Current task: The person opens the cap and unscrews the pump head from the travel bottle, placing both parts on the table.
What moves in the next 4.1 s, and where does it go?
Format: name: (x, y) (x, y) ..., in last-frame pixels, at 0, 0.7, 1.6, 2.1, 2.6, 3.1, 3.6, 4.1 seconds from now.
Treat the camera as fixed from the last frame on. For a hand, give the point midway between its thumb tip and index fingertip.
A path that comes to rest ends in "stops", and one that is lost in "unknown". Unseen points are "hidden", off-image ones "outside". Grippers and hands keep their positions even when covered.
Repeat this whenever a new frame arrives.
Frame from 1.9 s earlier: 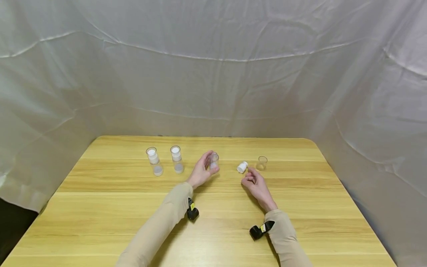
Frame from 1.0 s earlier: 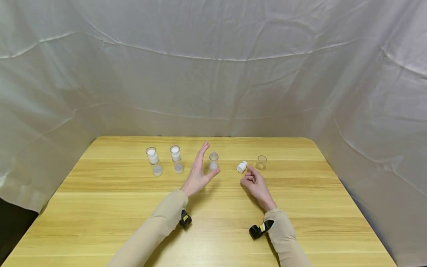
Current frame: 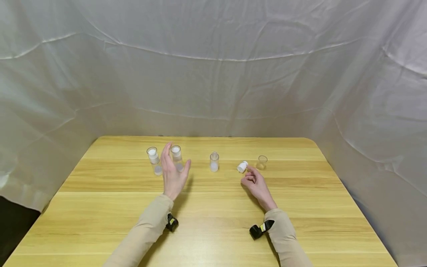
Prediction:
clear travel bottle body: (179, 165) (179, 165) (178, 165) (190, 171) (209, 184) (217, 189) (219, 192) (220, 192)
clear plastic cap: (176, 151) (176, 151) (177, 152) (189, 158) (208, 170) (218, 178) stops
white pump head: (177, 154) (177, 154) (177, 155) (189, 161) (209, 173) (218, 179) stops
left hand: (182, 152) (178, 157) (182, 161) (195, 168) (213, 180) (222, 188) (225, 190) (225, 190)
right hand: (246, 172) (246, 172) (245, 172) (245, 169) (234, 170) (222, 178) (218, 181) (218, 180)

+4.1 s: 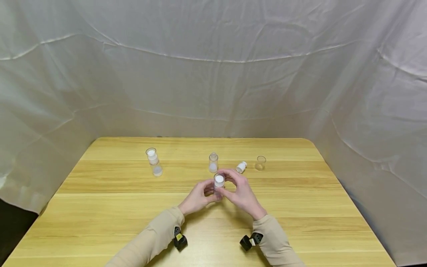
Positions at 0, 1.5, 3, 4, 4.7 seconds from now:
clear plastic cap: (220, 179) (260, 162) (266, 173) hidden (264, 175)
right hand: (218, 181) (258, 163) (264, 173) (250, 176) (223, 181)

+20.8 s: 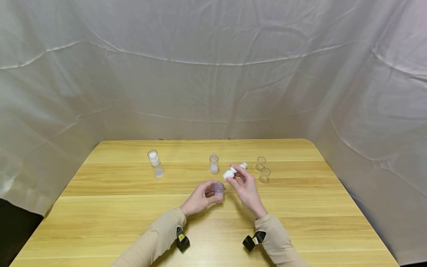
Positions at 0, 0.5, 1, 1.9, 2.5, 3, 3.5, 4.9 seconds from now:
clear travel bottle body: hidden (219, 191) (219, 191) (219, 191) (219, 191) (219, 191) (216, 183) (215, 175)

